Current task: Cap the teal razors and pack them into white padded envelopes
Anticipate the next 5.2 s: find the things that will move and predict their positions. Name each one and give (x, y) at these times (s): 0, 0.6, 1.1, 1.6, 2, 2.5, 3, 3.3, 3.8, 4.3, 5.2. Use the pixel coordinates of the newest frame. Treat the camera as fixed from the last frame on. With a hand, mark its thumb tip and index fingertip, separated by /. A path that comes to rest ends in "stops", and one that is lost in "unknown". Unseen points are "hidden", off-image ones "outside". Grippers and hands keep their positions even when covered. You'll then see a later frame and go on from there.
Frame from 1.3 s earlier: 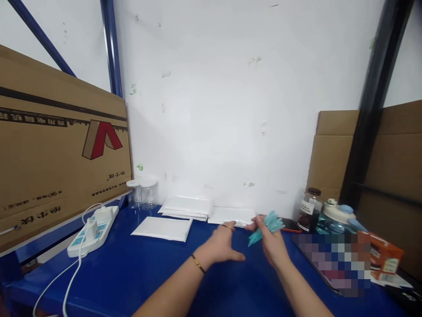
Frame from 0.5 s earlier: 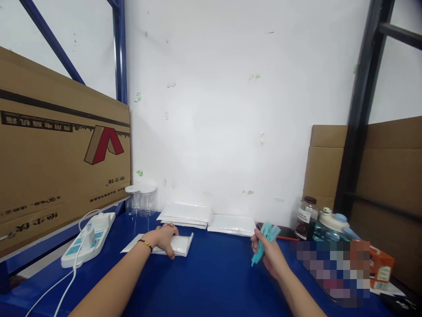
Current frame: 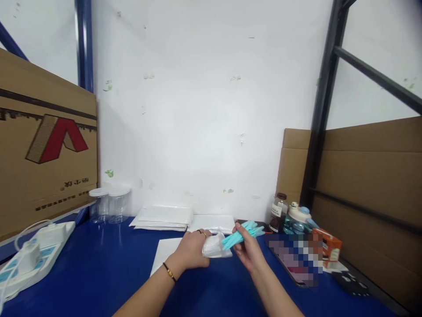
bunch of teal razors: (241, 235) (239, 211) (224, 203) (206, 202) hidden hidden hidden hidden hidden hidden hidden
white padded envelope: (191, 250) (205, 242) (194, 237) (183, 240) (182, 239) (202, 248) (197, 287) (202, 299) (202, 302) (201, 299) (224, 249)
left hand: (206, 261)/(211, 240) (210, 252)/(214, 227) (205, 248)/(206, 217) (203, 239)/(195, 207) (195, 236)/(195, 208) (188, 219)/(195, 206) outside outside outside outside (207, 245)/(206, 242)
right hand: (237, 223)/(235, 232) (232, 204)/(232, 213) (211, 199)/(213, 204) (191, 208)/(195, 206) (202, 209)/(196, 199) (210, 204)/(215, 206) outside outside outside outside (245, 238)/(242, 242)

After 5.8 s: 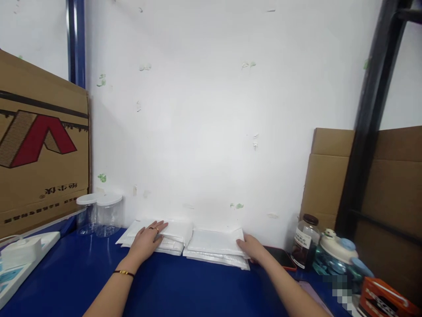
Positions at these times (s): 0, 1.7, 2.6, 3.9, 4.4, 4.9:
white padded envelope: (158, 233) (206, 255) (167, 286) (125, 248) (100, 305) (108, 277)
left hand: (159, 237)/(167, 225) (196, 259)/(218, 244) (144, 308)/(170, 272) (110, 259)/(140, 235) outside/(139, 278) (130, 298)/(145, 260)

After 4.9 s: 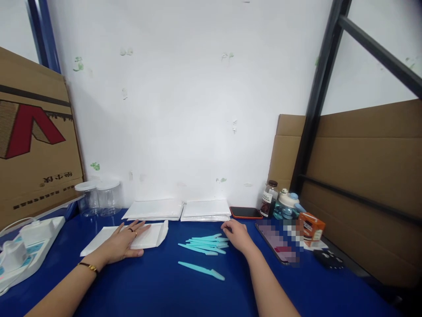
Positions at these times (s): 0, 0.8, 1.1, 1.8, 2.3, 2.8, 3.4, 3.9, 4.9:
left hand: (145, 247)/(151, 225) (202, 229)/(201, 232) (195, 224)/(197, 223) (204, 232)/(203, 234) (195, 226)/(195, 227) (204, 234)/(203, 237) (204, 239)/(202, 238) (197, 226)/(195, 231) (196, 228)/(196, 225)
right hand: (225, 229)/(221, 230) (216, 229)/(212, 229) (225, 227)/(223, 226) (218, 234)/(216, 232) (227, 230)/(226, 229) (222, 241)/(222, 238) (221, 249)/(222, 244) (227, 234)/(227, 233) (223, 244)/(224, 238)

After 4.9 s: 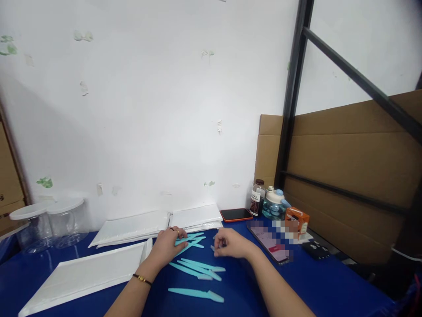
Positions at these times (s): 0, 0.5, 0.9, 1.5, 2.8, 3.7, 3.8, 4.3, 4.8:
teal razor: (196, 293) (196, 293) (196, 293) (196, 293) (200, 266) (184, 248) (189, 247) (198, 236) (199, 237)
clear razor cap: hidden hidden hidden hidden hidden (221, 250) (221, 250) (218, 224) (211, 231)
left hand: (186, 244)/(186, 240) (185, 245)/(184, 248) (195, 272)/(194, 265) (181, 242)/(179, 240) (197, 272)/(197, 272) (189, 249)/(184, 253) (190, 249)/(185, 252) (197, 240)/(194, 242) (197, 241)/(195, 242)
right hand: (218, 257)/(218, 250) (220, 247)/(220, 245) (213, 282)/(213, 271) (217, 249)/(217, 245) (208, 276)/(214, 278) (227, 262)/(226, 260) (225, 257)/(224, 256) (220, 220)/(221, 222) (214, 226)/(216, 229)

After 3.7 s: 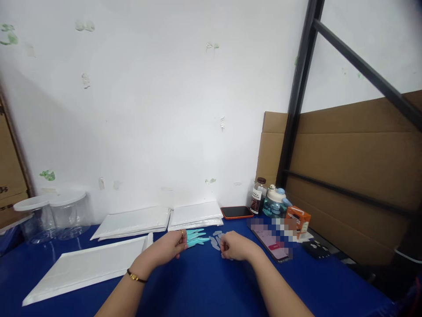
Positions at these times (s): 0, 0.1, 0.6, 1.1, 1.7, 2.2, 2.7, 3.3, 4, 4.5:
teal razor: (185, 244) (189, 243) (197, 233) (199, 233) (190, 283) stops
teal razor: hidden hidden hidden hidden (180, 246) (185, 243) (193, 245) (190, 253) stops
clear razor cap: (221, 247) (221, 247) (219, 221) (212, 228) (209, 265) stops
left hand: (189, 245)/(184, 248) (190, 244)/(185, 247) (197, 236)/(194, 238) (198, 237)/(195, 238) (176, 249)/(179, 248) (181, 243)/(182, 249) (186, 246)/(187, 251) (183, 247)/(186, 241) (184, 232)/(182, 239) (189, 234)/(188, 240)
right hand: (227, 258)/(226, 257) (225, 254)/(224, 253) (221, 217)/(221, 219) (215, 223)/(217, 226) (218, 247)/(217, 247) (216, 249)/(214, 248) (209, 248)/(207, 246) (223, 236)/(220, 238) (219, 235)/(217, 237) (213, 235)/(211, 238)

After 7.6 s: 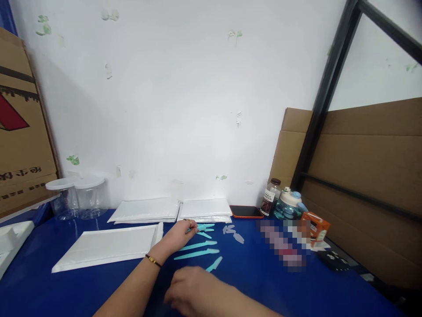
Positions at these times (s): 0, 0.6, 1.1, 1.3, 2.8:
teal razor: (197, 227) (203, 226) (203, 226) (205, 226) (209, 282)
clear razor cap: hidden (221, 223) (219, 223) (220, 223) (230, 283)
left hand: (198, 228)/(195, 235) (201, 228)/(196, 236) (202, 228)/(197, 236) (203, 228)/(198, 235) (189, 230)/(191, 230)
right hand: (173, 301)/(168, 301) (222, 219)/(223, 224) (222, 219)/(222, 224) (224, 217)/(224, 222) (230, 235)/(229, 234)

